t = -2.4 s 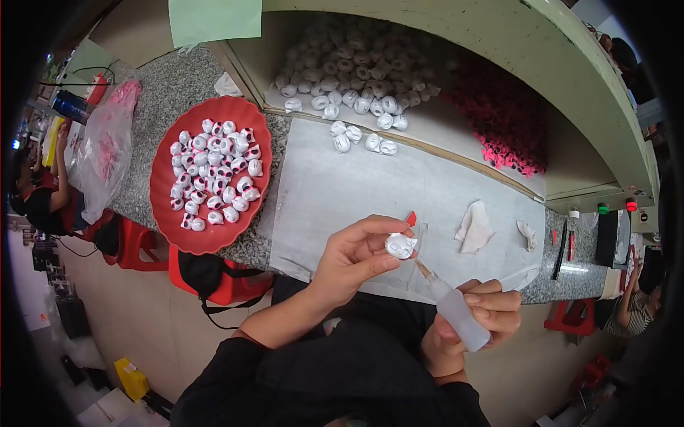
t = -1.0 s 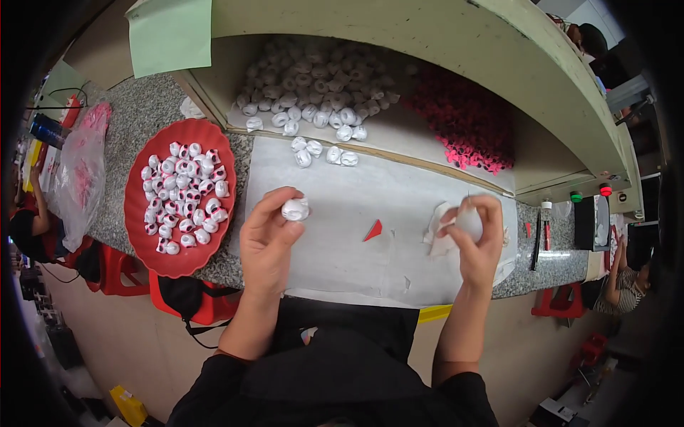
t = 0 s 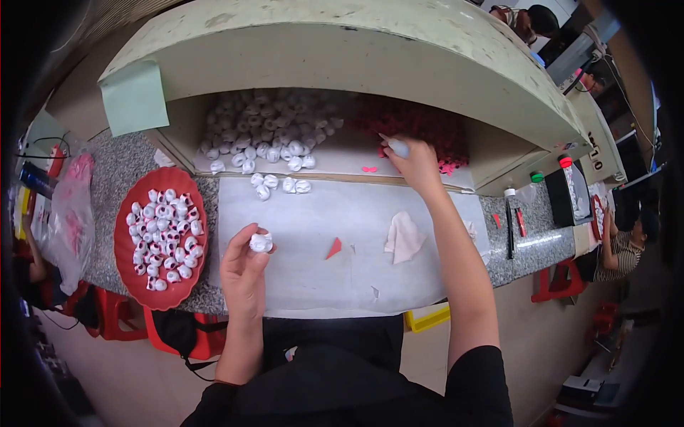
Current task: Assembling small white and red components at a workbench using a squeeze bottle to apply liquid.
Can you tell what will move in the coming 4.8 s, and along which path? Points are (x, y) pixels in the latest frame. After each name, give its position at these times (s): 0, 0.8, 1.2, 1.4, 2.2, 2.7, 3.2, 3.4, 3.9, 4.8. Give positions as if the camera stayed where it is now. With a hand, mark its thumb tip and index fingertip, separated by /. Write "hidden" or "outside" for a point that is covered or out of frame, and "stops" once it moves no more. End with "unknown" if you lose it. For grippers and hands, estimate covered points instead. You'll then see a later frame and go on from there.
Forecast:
translucent squeeze bottle: (398, 146) (378, 249) (370, 273) (360, 271) (356, 282) (358, 288) (357, 285) (360, 287) (360, 287) (386, 264)
white plastic toy head: (261, 242) (294, 253) (305, 263) (315, 271) (318, 284) (321, 289) (321, 284) (322, 286) (321, 291) hidden
pink toy sunglasses: hidden (349, 245) (327, 283) (318, 280) (318, 291) (321, 296) (322, 291) (323, 292) (323, 298) hidden
left hand: (263, 258)/(252, 227) (296, 269)/(288, 240) (306, 278)/(299, 253) (313, 281)/(310, 263) (314, 301)/(314, 276) (316, 299)/(316, 287) (317, 297)/(317, 280) (318, 297)/(319, 281) (315, 300)/(314, 285) (301, 201)/(302, 188)
right hand: (386, 156)/(388, 145) (350, 249)/(349, 243) (334, 285)/(340, 277) (327, 283)/(332, 275) (322, 298)/(323, 271) (322, 299)/(326, 280) (323, 295)/(327, 277) (325, 298)/(326, 278) (326, 303)/(327, 283) (387, 272)/(390, 247)

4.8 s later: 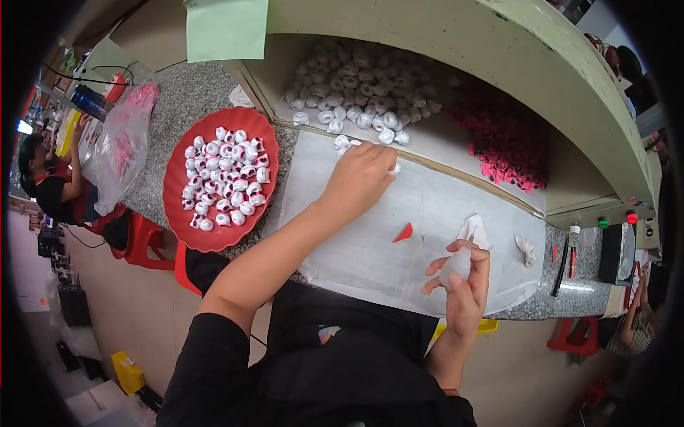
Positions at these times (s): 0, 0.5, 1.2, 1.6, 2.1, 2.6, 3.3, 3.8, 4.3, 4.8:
translucent squeeze bottle: (456, 267) (481, 293) (431, 323) (433, 323) (435, 324) (427, 323) (496, 162) (471, 168) (465, 189) (446, 263)
white plastic toy head: (393, 168) (390, 238) (385, 248) (388, 253) (387, 254) (387, 253) (366, 223) (363, 224) (365, 231) (373, 229)
pink toy sunglasses: hidden hidden hidden hidden hidden hidden hidden hidden (459, 174) (412, 256)
left hand: (384, 176)/(390, 163) (383, 252)/(393, 221) (381, 266)/(388, 231) (384, 270)/(390, 235) (385, 272)/(391, 239) (386, 271)/(392, 245) (359, 241)/(360, 203) (362, 243)/(359, 207) (365, 251)/(359, 217) (372, 247)/(368, 215)
right hand: (457, 275)/(465, 250) (482, 302)/(502, 277) (401, 343)/(450, 324) unknown

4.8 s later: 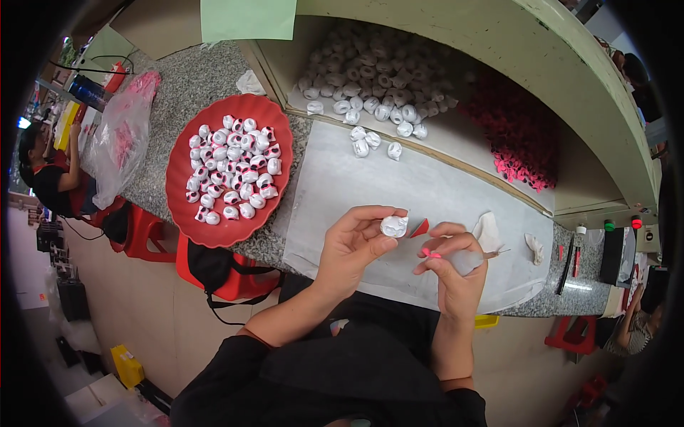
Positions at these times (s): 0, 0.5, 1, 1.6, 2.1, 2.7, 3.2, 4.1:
translucent squeeze bottle: (465, 260) (454, 263) (441, 273) (446, 280) (448, 254) (474, 263) (483, 304) (461, 315)
white plastic toy head: (394, 226) (407, 247) (408, 254) (409, 268) hidden hidden hidden hidden
white plastic toy head: (394, 151) (394, 151) (394, 151) (394, 151) (394, 151) (404, 186) (411, 242) (411, 248)
pink toy sunglasses: (431, 253) (410, 256) (407, 264) (407, 276) hidden hidden hidden hidden
left hand: (392, 244)/(388, 211) (399, 259)/(406, 241) (398, 272)/(406, 248) (401, 278)/(403, 264) (259, 190)/(252, 173) (411, 198)/(418, 185) (408, 254)/(411, 226) (407, 266)/(410, 234)
right hand: (433, 254)/(443, 248) (418, 261)/(425, 257) (410, 270)/(427, 254) (404, 279)/(415, 263) (421, 256)/(429, 216) (469, 275)/(476, 251) (467, 320)/(499, 299) (423, 325)/(480, 318)

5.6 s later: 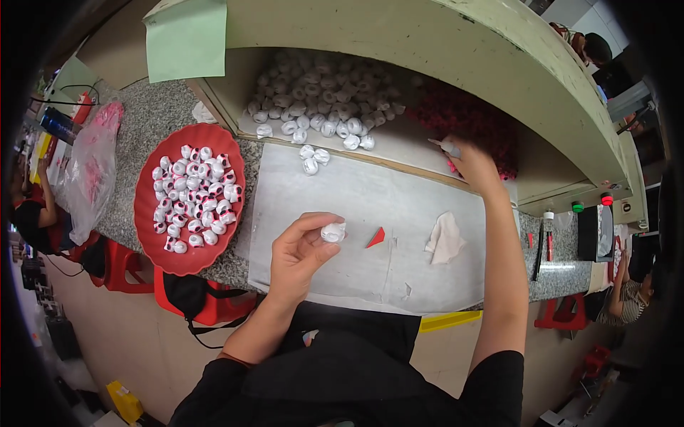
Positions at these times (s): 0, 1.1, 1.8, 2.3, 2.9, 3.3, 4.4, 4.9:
translucent squeeze bottle: (450, 148) (406, 266) (394, 276) (370, 257) (449, 264) (461, 307) (418, 329) (414, 327)
white plastic toy head: (333, 232) (360, 261) (360, 273) hidden hidden hidden hidden hidden
white plastic toy head: (310, 167) (310, 167) (310, 167) (310, 167) (353, 219) (362, 253) (364, 262) (343, 246)
pink toy sunglasses: hidden (363, 268) (360, 281) hidden hidden hidden hidden hidden
left hand: (337, 251)/(333, 221) (357, 277)/(361, 255) (353, 285)/(356, 269) (236, 228)/(232, 210) (348, 231)/(347, 202) (360, 271)/(355, 236) (364, 281)/(356, 249) unknown
right hand: (454, 154)/(452, 138) (372, 271)/(379, 264) (358, 286)/(369, 267) (343, 268)/(345, 229) (444, 273)/(457, 253) (456, 326)/(481, 293) (384, 360)/(441, 327) (383, 359)/(437, 325)

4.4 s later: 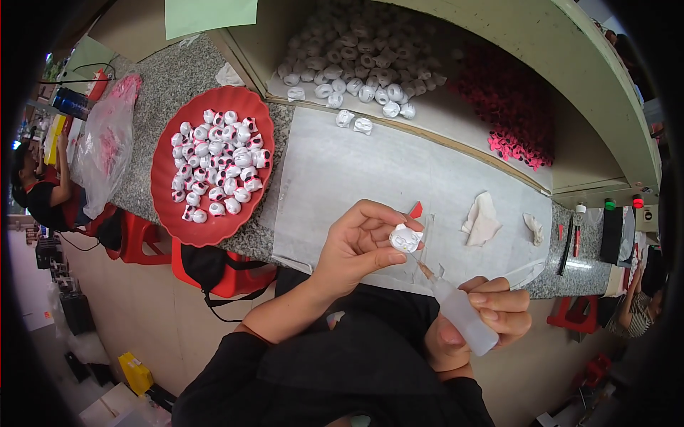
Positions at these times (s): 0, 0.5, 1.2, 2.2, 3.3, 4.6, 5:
translucent squeeze bottle: (463, 317) (458, 315) (526, 152) (457, 246) (423, 259) (496, 293) (471, 308)
white plastic toy head: (405, 238) (387, 219) (363, 194) (399, 229) (378, 257) hidden hidden
white plastic toy head: (362, 126) (362, 126) (362, 126) (362, 126) (362, 126) (405, 219) (406, 231)
pink toy sunglasses: hidden hidden hidden (402, 242) (380, 266) hidden hidden
right hand: (424, 351)/(485, 316) (423, 349)/(481, 314) (509, 155)/(515, 144) (413, 248)/(420, 239) (375, 269)/(381, 241) (473, 307)/(515, 280) (424, 324)/(487, 306)

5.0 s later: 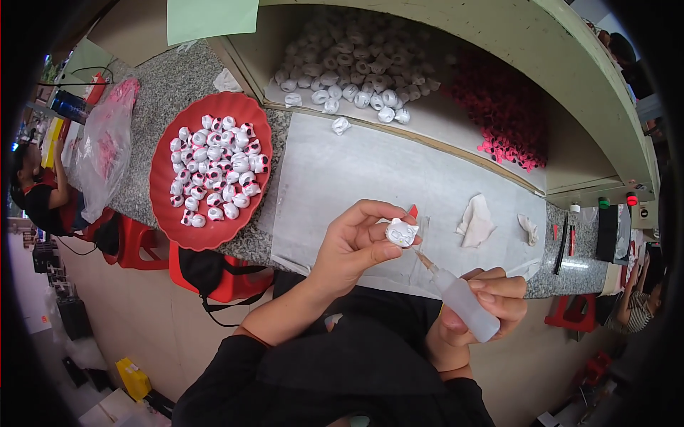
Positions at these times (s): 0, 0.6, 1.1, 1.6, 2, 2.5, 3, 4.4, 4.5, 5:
translucent squeeze bottle: (466, 305) (464, 304) (459, 304) (503, 183) (483, 120) (455, 251) (441, 253) (463, 244) (477, 243) (474, 301)
white plastic toy head: (402, 233) (403, 234) (400, 235) (341, 185) (358, 193) (396, 227) (399, 242) hidden hidden hidden
white plastic toy head: (341, 125) (341, 125) (341, 125) (341, 125) (341, 125) (341, 125) (341, 125) (360, 139) (378, 167) (406, 230)
left hand: (399, 255)/(399, 215) (401, 255)/(401, 218) (402, 258)/(404, 226) (350, 210)/(338, 175) (360, 215)/(352, 180) (391, 242)/(393, 218) (393, 263)/(396, 239) (359, 150)/(350, 137) (382, 176)/(381, 157) (402, 249)/(401, 213)
right hand: (421, 322)/(482, 304) (425, 320)/(481, 303) (432, 323)/(475, 297) (491, 185)/(504, 167) (481, 125)/(489, 116) (414, 253)/(424, 244) (405, 256)/(422, 242) (460, 253)/(466, 233) (474, 254)/(483, 236) (441, 316)/(496, 295)

